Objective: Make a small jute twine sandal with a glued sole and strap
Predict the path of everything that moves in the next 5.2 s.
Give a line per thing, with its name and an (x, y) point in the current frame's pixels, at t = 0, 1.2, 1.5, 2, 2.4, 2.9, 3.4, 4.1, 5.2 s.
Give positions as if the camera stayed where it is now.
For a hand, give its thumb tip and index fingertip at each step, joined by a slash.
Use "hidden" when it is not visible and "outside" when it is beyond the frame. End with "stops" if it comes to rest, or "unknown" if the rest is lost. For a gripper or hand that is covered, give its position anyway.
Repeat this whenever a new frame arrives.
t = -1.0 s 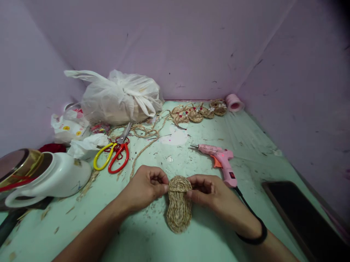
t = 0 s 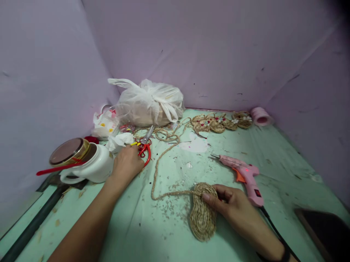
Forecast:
red and yellow scissors: (143, 146) (134, 170) (140, 190) (154, 247) (145, 207) (139, 179) (133, 179) stops
long jute twine strand: (157, 164) (161, 165) (161, 166) (161, 166) (162, 164) (164, 163) (169, 156) (171, 156) (165, 155)
left hand: (137, 157)/(138, 155) (129, 178)/(134, 171) unknown
right hand: (201, 195)/(203, 202) (201, 195)/(200, 199) (201, 194)/(200, 199) (202, 195)/(201, 201) (201, 193)/(200, 199) (225, 193)/(218, 190) (219, 194)/(212, 195) (219, 198)/(210, 198) (217, 198)/(211, 198)

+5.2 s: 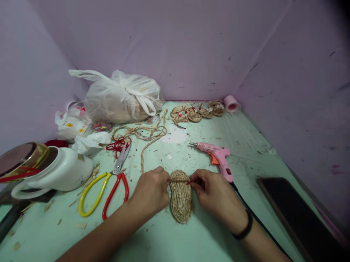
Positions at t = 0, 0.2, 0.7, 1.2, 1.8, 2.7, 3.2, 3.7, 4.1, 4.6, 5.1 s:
woven jute sandal sole: (180, 196) (180, 196) (180, 196) (180, 196) (180, 196) (180, 197) (179, 199) (180, 200) (183, 196) (183, 198) (184, 212)
red and yellow scissors: (110, 180) (110, 180) (110, 180) (110, 180) (110, 180) (110, 180) (107, 188) (101, 239) (64, 201) (138, 248) (144, 234)
long jute twine strand: (144, 150) (144, 150) (144, 149) (145, 149) (144, 149) (143, 153) (142, 155) (143, 154) (144, 154) (142, 154) (141, 160)
tangled red yarn: (117, 146) (117, 146) (117, 146) (117, 146) (117, 146) (117, 146) (117, 146) (133, 184) (97, 155) stops
left hand: (165, 182)/(170, 188) (165, 184)/(171, 190) (165, 182)/(170, 186) (166, 181)/(169, 186) (164, 182)/(169, 186) (141, 183)/(148, 164) (97, 207)/(100, 183) (107, 247)/(117, 238) (83, 190)/(96, 184) (143, 229)/(147, 255) (150, 240)/(157, 238)
right hand: (195, 183)/(190, 184) (196, 184)/(190, 185) (197, 185)/(188, 183) (193, 183)/(189, 185) (193, 183)/(186, 176) (173, 179)/(179, 179) (173, 179)/(179, 178) (172, 179)/(178, 173) (175, 175)/(179, 173) (171, 174)/(179, 171) (166, 186)/(173, 181)

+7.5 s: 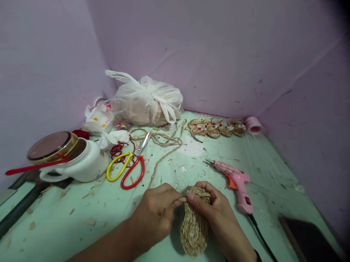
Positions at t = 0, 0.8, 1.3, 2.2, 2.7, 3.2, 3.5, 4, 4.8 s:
woven jute sandal sole: (195, 221) (190, 216) (189, 215) (193, 227) (181, 227) (184, 229) (182, 238) (178, 237) (182, 241)
short jute twine strap piece: (186, 199) (188, 210) (216, 185) (194, 203) (197, 195) (192, 216) (188, 222) stops
left hand: (178, 200)/(186, 205) (183, 212)/(185, 220) (177, 194)/(178, 203) (190, 207)/(188, 206) (177, 208)/(179, 207) (180, 210)/(180, 206) (176, 218)/(177, 214) (175, 214)/(179, 213) (174, 217)/(178, 217)
right hand: (187, 193)/(194, 193) (192, 214)/(186, 214) (214, 186)/(214, 192) (198, 206)/(198, 211) (201, 196)/(202, 202) (195, 221)/(195, 224) (192, 226)/(193, 231) (191, 226)/(191, 229) (189, 227)/(191, 231)

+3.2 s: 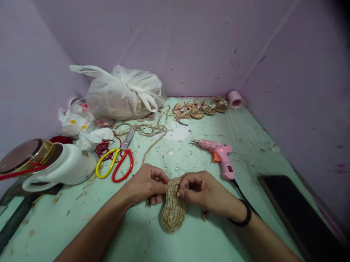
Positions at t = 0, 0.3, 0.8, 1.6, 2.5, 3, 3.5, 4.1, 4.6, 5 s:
woven jute sandal sole: (174, 205) (173, 213) (169, 212) (173, 215) (173, 210) (175, 220) (175, 202) (171, 201) (174, 209) (175, 206)
short jute twine strap piece: (178, 192) (175, 199) (172, 197) (174, 198) (175, 197) (175, 205) (177, 191) (172, 191) (170, 199) (172, 196)
left hand: (167, 190)/(168, 186) (164, 197)/(165, 194) (164, 194)/(167, 193) (164, 197)/(166, 196) (167, 196)/(169, 188) (165, 203)/(166, 202) (168, 192)/(169, 187) (171, 189)/(168, 185) (166, 196)/(166, 194) (170, 192)/(169, 192)
right hand: (180, 196)/(181, 198) (179, 201)/(180, 204) (177, 201)/(178, 203) (176, 202)/(178, 205) (179, 198)/(181, 202) (181, 206)/(181, 211) (180, 191)/(181, 195) (175, 188)/(175, 193) (172, 196)/(172, 203) (173, 193)/(174, 200)

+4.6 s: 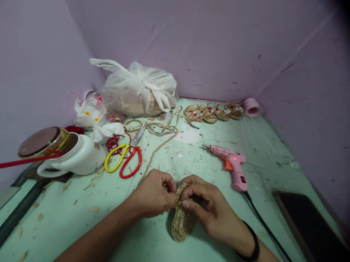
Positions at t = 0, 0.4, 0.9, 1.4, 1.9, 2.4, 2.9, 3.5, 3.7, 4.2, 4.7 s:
woven jute sandal sole: (182, 213) (184, 211) (186, 216) (184, 232) (181, 223) (180, 221) (183, 224) (183, 212) (182, 212) (184, 215) (171, 208)
short jute twine strap piece: (180, 203) (183, 200) (181, 203) (185, 217) (189, 216) (187, 218) (189, 226) (197, 208) (196, 209) (193, 206) (182, 198)
left hand: (174, 199)/(175, 197) (181, 196)/(179, 195) (176, 200)/(177, 205) (172, 209)/(175, 207) (159, 183)/(167, 180) (174, 204)/(182, 210) (170, 201)/(174, 203) (167, 183)/(174, 178) (168, 208)/(182, 205) (149, 159)/(150, 153) (179, 196)/(180, 197)
right hand: (182, 200)/(182, 208) (184, 198)/(185, 205) (182, 201)/(183, 210) (183, 215)/(184, 222) (187, 216)/(187, 220) (187, 217)/(188, 221) (186, 231)/(186, 235) (195, 206)/(194, 208) (197, 207)/(196, 210) (193, 203)/(192, 206) (182, 197)/(182, 203)

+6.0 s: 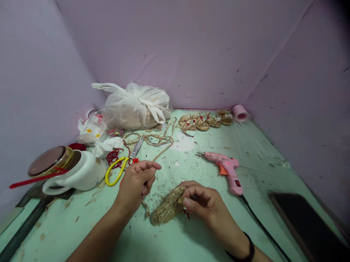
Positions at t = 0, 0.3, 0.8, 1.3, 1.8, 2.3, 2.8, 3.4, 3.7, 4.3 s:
woven jute sandal sole: (170, 206) (177, 203) (181, 200) (183, 201) (185, 204) (180, 213) (175, 219) stops
left hand: (159, 169)/(160, 171) (178, 197)/(177, 201) (175, 207)/(177, 208) (175, 206)/(177, 212) (176, 207)/(178, 209) (182, 204)/(179, 205) (177, 205)/(178, 203) (176, 206)/(175, 204) (176, 207)/(177, 206) (180, 204)/(177, 203)
right hand: (181, 199)/(184, 206) (182, 202)/(184, 208) (182, 203)/(184, 209) (181, 205)/(189, 212) (182, 208)/(188, 196) (180, 206)/(194, 200) (181, 203)/(188, 196) (181, 201)/(187, 194) (181, 203)/(187, 195) (182, 202)/(188, 199)

